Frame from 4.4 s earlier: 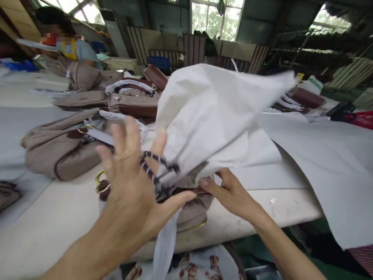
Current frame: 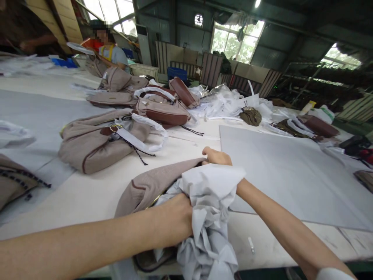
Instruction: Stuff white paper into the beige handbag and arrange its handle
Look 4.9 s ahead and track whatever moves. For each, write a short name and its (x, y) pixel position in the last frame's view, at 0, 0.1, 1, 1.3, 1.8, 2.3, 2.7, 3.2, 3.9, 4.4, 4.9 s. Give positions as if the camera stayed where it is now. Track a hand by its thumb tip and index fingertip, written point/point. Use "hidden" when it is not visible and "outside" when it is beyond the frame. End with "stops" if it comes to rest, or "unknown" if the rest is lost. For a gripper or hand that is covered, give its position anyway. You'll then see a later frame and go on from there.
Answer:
beige handbag with white-wrapped handle: (154, 206) (153, 206) (156, 191) (158, 186) (171, 189) (170, 187) (169, 185) (176, 191) (189, 192) (196, 196) (188, 189)
crumpled white stuffing paper: hidden (204, 220) (206, 199) (200, 199) (199, 207) (187, 202) (195, 210) (182, 185) (194, 190) (200, 181) (188, 177)
right hand: (202, 162)/(201, 158) (204, 162)/(201, 159) (208, 179)/(208, 177) (214, 170)/(215, 172) (212, 172)/(214, 175) (210, 167)/(214, 171) (210, 166)/(215, 170) (209, 170)/(213, 175) (221, 166)/(226, 170) (236, 166)/(240, 169) (208, 184)/(197, 168)

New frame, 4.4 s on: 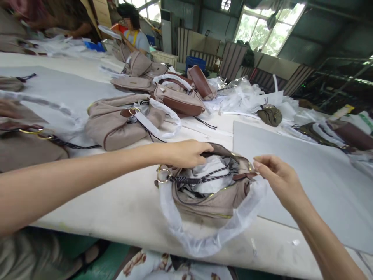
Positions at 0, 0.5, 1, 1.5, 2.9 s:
beige handbag with white-wrapped handle: (204, 187) (197, 179) (200, 184) (196, 189) (189, 213)
crumpled white stuffing paper: (210, 173) (198, 166) (206, 170) (198, 175) (193, 197)
left hand: (212, 167)/(222, 160) (176, 171)/(186, 164) (187, 171)/(186, 164) (173, 195)/(162, 198) (157, 183)/(164, 164)
right hand: (252, 165)/(255, 168) (218, 177)/(208, 160) (224, 170)/(227, 172) (217, 174)/(210, 165) (201, 182)/(205, 181)

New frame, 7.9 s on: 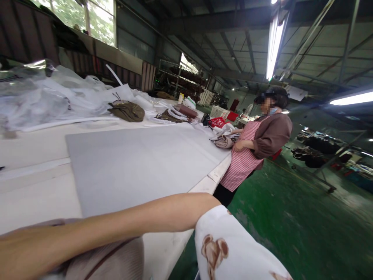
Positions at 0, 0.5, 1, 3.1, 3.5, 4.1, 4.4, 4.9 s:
beige handbag with white-wrapped handle: (93, 257) outside outside hidden hidden hidden hidden hidden

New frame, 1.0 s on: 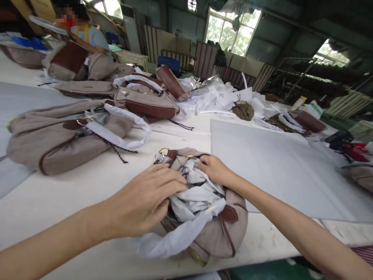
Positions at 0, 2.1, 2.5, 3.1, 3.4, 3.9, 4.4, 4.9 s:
beige handbag with white-wrapped handle: (201, 210) hidden (176, 206) (183, 208) (177, 209) (175, 203) (182, 209) (180, 210)
crumpled white stuffing paper: (195, 194) hidden (177, 206) (179, 188) (177, 206) (180, 194) (184, 198) (181, 197)

